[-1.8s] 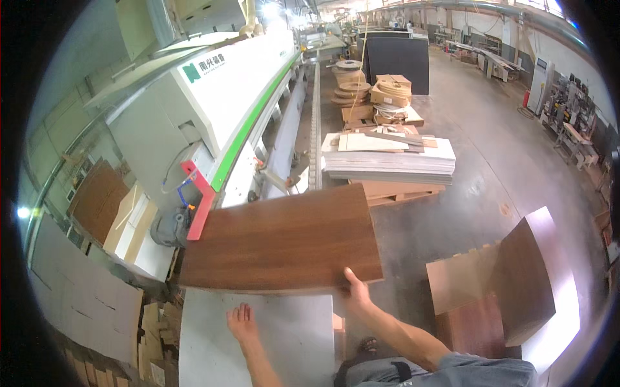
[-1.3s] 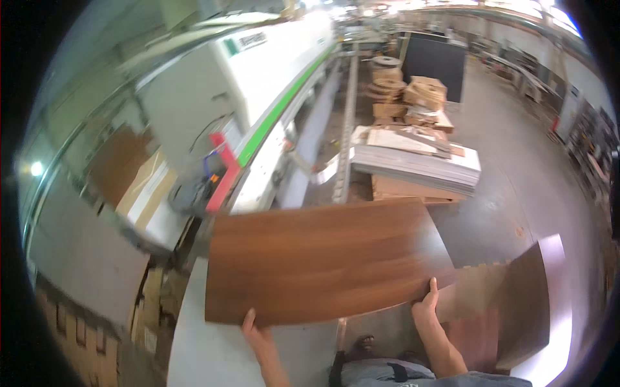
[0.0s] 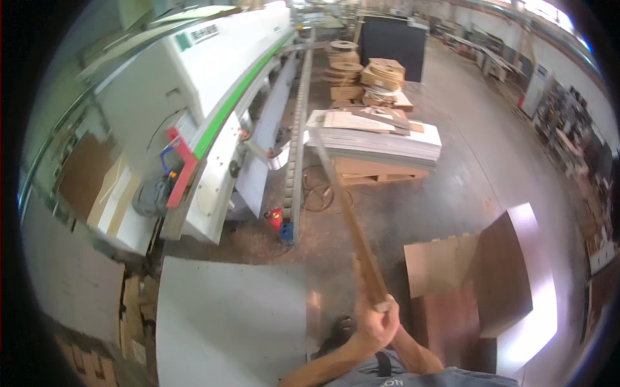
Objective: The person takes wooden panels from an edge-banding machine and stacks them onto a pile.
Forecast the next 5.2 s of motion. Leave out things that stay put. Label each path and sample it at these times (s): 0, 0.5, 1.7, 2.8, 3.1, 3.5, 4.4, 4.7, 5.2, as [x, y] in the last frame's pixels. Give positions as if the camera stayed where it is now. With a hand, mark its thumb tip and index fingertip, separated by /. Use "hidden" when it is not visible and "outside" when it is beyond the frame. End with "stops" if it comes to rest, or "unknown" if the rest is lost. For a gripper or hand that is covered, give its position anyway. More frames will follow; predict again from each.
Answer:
brown wood-grain panel: [353, 223] [415, 282] [450, 347] [457, 341] [452, 331] stops
left hand: [391, 299]/[369, 276] [394, 269]/[394, 256] [429, 297]/[426, 294] [444, 306]/[444, 296] [412, 355]/[410, 350] [392, 332]/[390, 325] [338, 326]/[339, 323] [329, 305]/[333, 302] [207, 225]/[213, 230]
right hand: [386, 305]/[380, 303] [437, 353]/[435, 350] [440, 386]/[434, 386] outside [428, 380]/[425, 380] [430, 376]/[426, 376] [416, 344]/[414, 347] [410, 338]/[408, 342] [382, 327]/[381, 325]

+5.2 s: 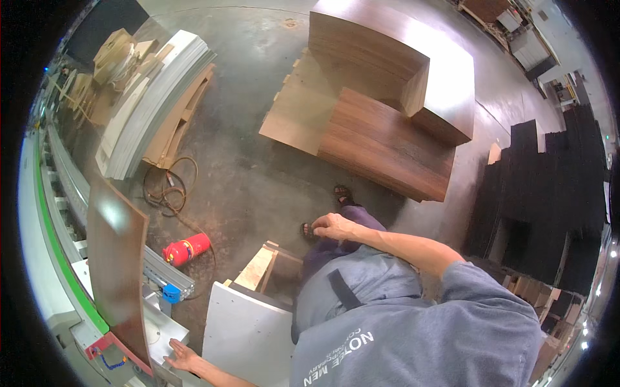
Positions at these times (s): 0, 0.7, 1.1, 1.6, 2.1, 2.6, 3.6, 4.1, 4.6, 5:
brown wood-grain panel: [118, 266] [159, 283] [183, 287] [159, 224] [187, 187] [231, 196] [392, 153] [393, 150] [394, 147] [390, 138]
left hand: [165, 352]/[171, 342] [185, 371]/[182, 361] [226, 386]/[220, 380] [216, 296]/[218, 293] [250, 248]/[200, 259] [192, 278]/[170, 266] [344, 151]/[340, 152] [325, 127]/[318, 132] [330, 126]/[324, 132] [335, 128]/[318, 126]
right hand: [317, 231]/[315, 226] [187, 266]/[193, 265] [232, 194]/[233, 195] [266, 217]/[262, 220] [299, 201]/[293, 206] [353, 189]/[351, 188] [429, 188]/[424, 195] [449, 172]/[454, 175] [452, 171]/[451, 176] [453, 174]/[457, 179]

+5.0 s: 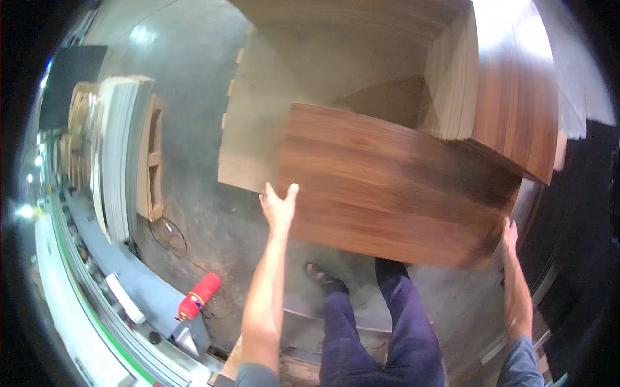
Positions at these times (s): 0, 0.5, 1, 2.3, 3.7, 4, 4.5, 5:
brown wood-grain panel: [399, 189] [362, 222] stops
brown wood-grain panel: hidden hidden hidden outside [147, 384] [148, 386] outside [416, 288]
left hand: [294, 188]/[269, 185] [346, 348]/[345, 334] outside/[219, 377] outside outside outside outside [271, 286]/[267, 271]
right hand: [506, 218]/[510, 219] [426, 293]/[427, 285] [360, 322]/[365, 314] outside/[185, 377] [266, 309]/[262, 307] [275, 316]/[270, 312] [399, 343]/[402, 330] [480, 289]/[476, 292]

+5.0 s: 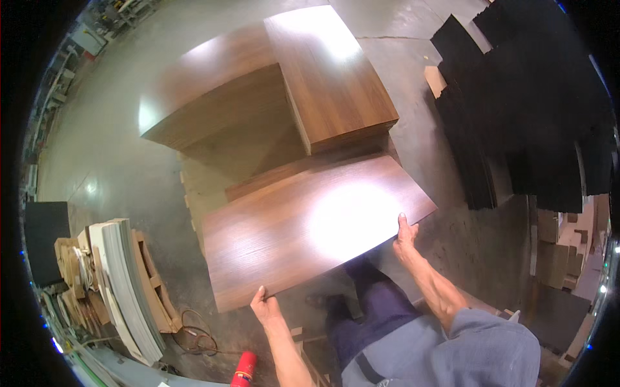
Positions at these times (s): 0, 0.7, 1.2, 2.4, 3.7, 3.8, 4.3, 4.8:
brown wood-grain panel: [315, 227] [322, 200] [322, 199] [279, 217] stops
left hand: [261, 289]/[256, 282] [243, 251]/[233, 254] [246, 237]/[247, 243] outside/[292, 386] outside outside outside outside
right hand: [402, 214]/[412, 221] [400, 192]/[406, 189] [402, 168]/[403, 166] [296, 234]/[297, 232] outside outside [261, 370]/[262, 370] [271, 338]/[271, 340]

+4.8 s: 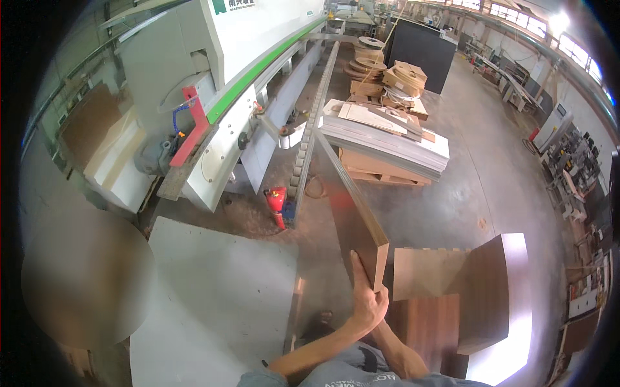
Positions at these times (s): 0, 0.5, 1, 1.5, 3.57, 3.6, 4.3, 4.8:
brown wood-grain panel: [355, 211] [402, 266] [461, 349] [447, 358] [436, 329] stops
left hand: [379, 281]/[374, 286] [376, 275]/[372, 258] [425, 322]/[426, 318] [418, 326]/[415, 324] [377, 350]/[375, 343] [376, 343]/[373, 336] [322, 308]/[323, 301] [274, 283]/[277, 278]
right hand: [371, 297]/[364, 293] [405, 340]/[403, 338] outside outside [403, 353]/[400, 350] [404, 346]/[400, 344] [349, 260]/[344, 261] [335, 192]/[329, 196]

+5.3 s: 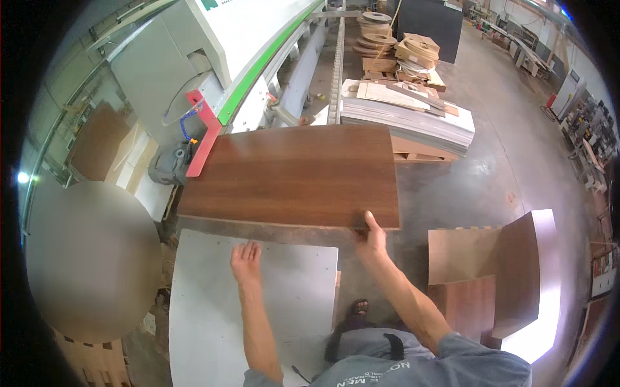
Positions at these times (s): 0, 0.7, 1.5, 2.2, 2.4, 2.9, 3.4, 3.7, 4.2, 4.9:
brown wood-grain panel: [295, 176] [315, 205] [370, 218] [482, 298] [489, 324] [470, 333] [469, 341] [472, 341] [476, 333] [474, 323]
left hand: [236, 245]/[246, 242] [334, 273]/[338, 278] [408, 274]/[405, 279] [446, 265]/[448, 254] [456, 282]/[459, 277] [449, 297]/[442, 298] [458, 271]/[451, 269] [461, 282]/[455, 280] [462, 287]/[456, 278] [412, 340]/[413, 335]
right hand: [370, 212]/[365, 213] [406, 258]/[402, 256] [411, 287]/[404, 283] [456, 364]/[451, 367] [453, 379]/[445, 384] [444, 379]/[435, 377] outside outside outside [441, 347]/[438, 346]

